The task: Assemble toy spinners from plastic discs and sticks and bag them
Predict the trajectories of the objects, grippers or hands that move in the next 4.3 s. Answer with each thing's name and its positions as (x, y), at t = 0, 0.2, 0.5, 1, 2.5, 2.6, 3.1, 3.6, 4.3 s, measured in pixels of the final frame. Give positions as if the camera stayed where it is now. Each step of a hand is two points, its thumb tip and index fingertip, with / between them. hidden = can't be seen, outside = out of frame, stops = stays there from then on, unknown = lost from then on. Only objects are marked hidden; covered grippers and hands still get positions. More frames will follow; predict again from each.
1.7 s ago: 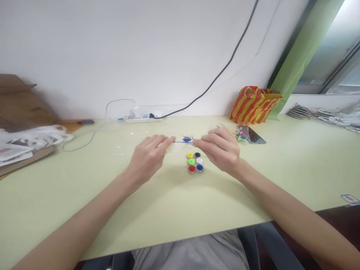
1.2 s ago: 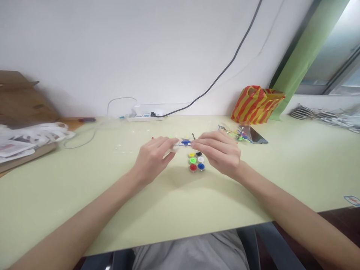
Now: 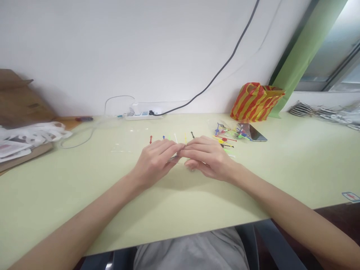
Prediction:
clear plastic bag: (178, 156) (174, 152) (174, 152) (175, 147) (172, 140) (173, 141) (174, 147) (180, 156) (179, 155)
blue arrow spinner: (171, 151) (169, 153) (166, 157) (169, 159) (163, 151) (164, 152) (165, 154) (170, 160) (171, 159)
red arrow spinner: (224, 140) (224, 140) (224, 140) hidden (205, 120) (204, 122) (188, 140) (188, 144) (175, 149)
left hand: (179, 154)/(185, 151) (172, 148)/(180, 146) (172, 152)/(184, 134) (177, 157)/(177, 126) (164, 150)/(171, 126) (165, 151)/(171, 127) (169, 153)/(175, 127) (174, 157)/(182, 131) (176, 157)/(183, 131)
right hand: (185, 164)/(180, 159) (178, 178)/(171, 153) (197, 148)/(179, 153) (209, 129)/(196, 128) (213, 123)/(212, 129) (214, 122)/(212, 129) (204, 135)/(199, 142) (199, 140)/(193, 145) (195, 148)/(181, 153)

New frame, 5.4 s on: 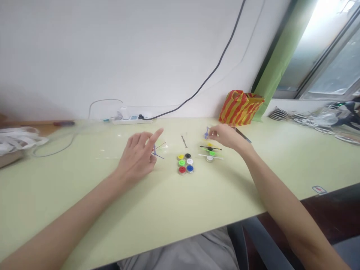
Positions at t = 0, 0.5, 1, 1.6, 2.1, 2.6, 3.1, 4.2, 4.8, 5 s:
clear plastic bag: (161, 149) (161, 149) (160, 145) (169, 159) (168, 158) (165, 156) (162, 146) (163, 145) (177, 152) (179, 153)
blue arrow spinner: (155, 153) (155, 153) (151, 150) (159, 166) (158, 165) (156, 163) (152, 149) (153, 150) (166, 158) (166, 160)
red arrow spinner: (154, 151) (151, 152) (149, 153) (160, 160) (160, 160) (158, 153) (155, 146) hidden (172, 152) (169, 150)
yellow arrow spinner: (210, 146) (210, 139) (193, 131) (173, 148) (165, 151) (159, 159) (154, 146) (156, 146) (167, 155) (169, 156)
black arrow spinner: (210, 149) (210, 149) (210, 149) (210, 149) (210, 149) (210, 149) (210, 149) (189, 133) (174, 146) (176, 148)
left hand: (149, 152)/(162, 129) (149, 152)/(163, 130) (150, 152)/(157, 129) (162, 164)/(172, 138) (161, 161)/(172, 138) (158, 156)/(167, 132) (149, 151)/(157, 129) (148, 152)/(159, 130) (159, 160)/(178, 138) (161, 161)/(180, 142)
right hand: (212, 136)/(210, 139) (215, 142)/(216, 144) (204, 132)/(200, 136) (182, 147)/(186, 152) (180, 151)/(180, 154) (176, 159)/(171, 162) (214, 138)/(210, 138) (205, 130)/(199, 136) (187, 149)/(187, 152) (188, 150)/(182, 153)

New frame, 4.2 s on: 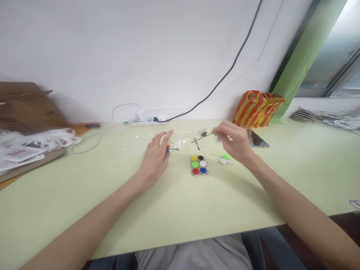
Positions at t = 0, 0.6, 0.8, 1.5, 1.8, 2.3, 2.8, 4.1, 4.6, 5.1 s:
clear plastic bag: (178, 145) (191, 153) (193, 153) (180, 146) (181, 148) (178, 147) (182, 152) (185, 151) (180, 157) (186, 164)
blue arrow spinner: (168, 149) (181, 157) (181, 159) (169, 151) (169, 152) (166, 152) (171, 158) hidden (168, 166) (179, 174)
red arrow spinner: hidden (187, 152) (184, 150) (175, 146) (173, 147) (169, 146) (176, 151) hidden (176, 171) (188, 177)
yellow arrow spinner: (172, 146) (184, 154) (185, 155) (172, 148) (171, 149) (168, 149) (175, 154) hidden (172, 163) (183, 161)
black arrow spinner: (204, 134) (190, 146) (191, 148) (177, 142) (177, 144) (173, 143) (181, 148) (182, 151) (184, 162) (194, 168)
green arrow spinner: (226, 157) (226, 157) (226, 157) (226, 157) (225, 147) (202, 140) (190, 143) (195, 144) (190, 156) (199, 160)
left hand: (164, 151)/(174, 131) (175, 159)/(193, 139) (176, 161)/(195, 143) (171, 151)/(178, 136) (169, 151)/(179, 137) (168, 153)/(174, 136) (178, 158)/(185, 141) (182, 154)/(190, 140) (180, 148)/(189, 140) (190, 164)/(196, 143)
right hand: (220, 131)/(213, 137) (202, 150)/(201, 153) (202, 151)/(197, 154) (227, 153)/(228, 153) (230, 149)/(233, 152) (209, 141)/(207, 146) (207, 146)/(197, 149) (214, 140)/(205, 148) (205, 145)/(200, 145) (207, 141)/(199, 139)

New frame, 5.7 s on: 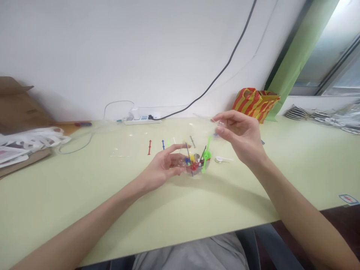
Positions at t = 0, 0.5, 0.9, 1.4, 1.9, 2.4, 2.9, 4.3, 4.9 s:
clear plastic bag: (197, 154) (196, 151) (181, 168) (179, 165) (180, 166) (188, 161) (169, 147) (173, 153) (172, 171)
blue arrow spinner: (187, 160) (184, 156) (171, 160) (172, 161) (174, 163) (176, 160) (178, 157) (174, 158) (167, 178)
red arrow spinner: (194, 167) (189, 162) (166, 168) hidden hidden hidden hidden hidden (163, 177)
yellow arrow spinner: (192, 158) (190, 155) (174, 166) hidden hidden hidden (175, 154) hidden (172, 173)
black arrow spinner: (201, 161) (196, 157) hidden hidden hidden (189, 167) (165, 158) (163, 156) hidden
green arrow spinner: (206, 154) (203, 153) (170, 174) (167, 170) (174, 166) (185, 161) (162, 149) (168, 149) (169, 158)
white arrow spinner: (219, 159) (219, 159) (219, 159) (219, 159) (219, 159) (219, 159) (219, 159) (200, 130) (187, 155)
left hand: (190, 169)/(192, 149) (183, 159)/(185, 145) (175, 156)/(180, 151) (176, 158)/(181, 151) (181, 159)/(184, 155) (179, 184)/(198, 143) (181, 159)/(176, 135) (180, 157)/(176, 145) (179, 163)/(187, 155)
right hand: (215, 129)/(213, 123) (218, 122)/(210, 120) (202, 148)/(191, 143) (200, 161)/(211, 174) (192, 159)/(195, 165) (205, 137)/(206, 145) (160, 117)/(175, 125) (211, 135)/(203, 137) (202, 143)/(203, 139)

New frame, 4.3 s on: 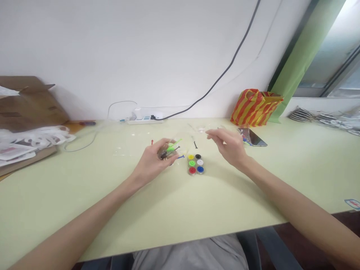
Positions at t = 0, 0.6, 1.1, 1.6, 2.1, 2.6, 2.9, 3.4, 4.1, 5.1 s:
clear plastic bag: (175, 152) (174, 170) (177, 173) (180, 167) (181, 172) (189, 161) (189, 164) (188, 161) (186, 186) (188, 175)
blue arrow spinner: (175, 157) (168, 177) (170, 180) (180, 172) (183, 182) (191, 170) (191, 170) (190, 170) (188, 193) (190, 187)
red arrow spinner: hidden (164, 176) (168, 174) (173, 168) (176, 178) (184, 167) (183, 171) (181, 180) (178, 193) (182, 183)
yellow arrow spinner: hidden (173, 172) (174, 174) (180, 166) (182, 175) (190, 162) (190, 163) (189, 163) (185, 187) (186, 181)
black arrow spinner: (165, 155) hidden hidden (171, 167) (172, 175) (179, 164) (180, 164) (181, 159) (173, 187) (177, 179)
green arrow spinner: (170, 149) (171, 157) (174, 160) (174, 155) (173, 157) (180, 156) (182, 156) (184, 155) (175, 174) (178, 172)
white arrow spinner: (202, 130) (188, 154) (188, 168) (193, 158) (193, 164) (198, 152) (194, 156) (194, 158) (190, 176) (190, 176)
left hand: (182, 156)/(178, 145) (181, 162)/(189, 155) (183, 164)/(192, 155) (181, 158)/(189, 144) (185, 161)/(188, 147) (191, 168)/(191, 145) (190, 167)/(193, 166) (188, 163)/(188, 155) (177, 148)/(181, 148) (179, 147)/(183, 148)
right hand: (213, 136)/(205, 137) (204, 143)/(205, 140) (198, 155)/(201, 152) (199, 149)/(195, 135) (192, 154)/(194, 156) (208, 133)/(202, 140) (196, 147)/(199, 155) (197, 145)/(194, 151) (203, 144)/(195, 146) (199, 145)/(195, 150)

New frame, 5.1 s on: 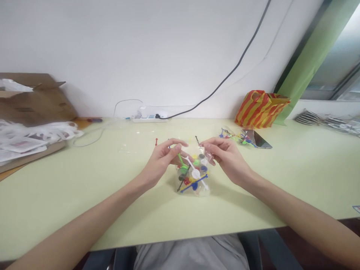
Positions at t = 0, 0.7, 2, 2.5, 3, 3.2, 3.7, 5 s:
clear plastic bag: (193, 173) (188, 174) (237, 120) (252, 131) (229, 130) (226, 132) stops
blue arrow spinner: (195, 185) (189, 185) (231, 128) hidden hidden hidden hidden hidden
red arrow spinner: (187, 181) (181, 182) (227, 131) hidden hidden hidden hidden hidden
black arrow spinner: (182, 177) (175, 178) (227, 121) hidden hidden hidden hidden hidden
green arrow spinner: (183, 170) (178, 167) (231, 114) hidden hidden hidden hidden hidden
white arrow spinner: (196, 173) (190, 170) (239, 120) hidden hidden hidden hidden hidden
left hand: (185, 145)/(188, 147) (175, 143)/(176, 148) (170, 138)/(164, 130) (172, 141)/(166, 132) (172, 142)/(168, 133) (171, 145)/(169, 134) (172, 150)/(175, 141) (195, 163)/(206, 157)
right hand: (205, 144)/(200, 149) (208, 147)/(204, 150) (252, 109)/(249, 122) (266, 117)/(265, 122) (230, 118)/(229, 118) (218, 125)/(221, 124) (218, 123)/(214, 121) (205, 143)/(201, 146)

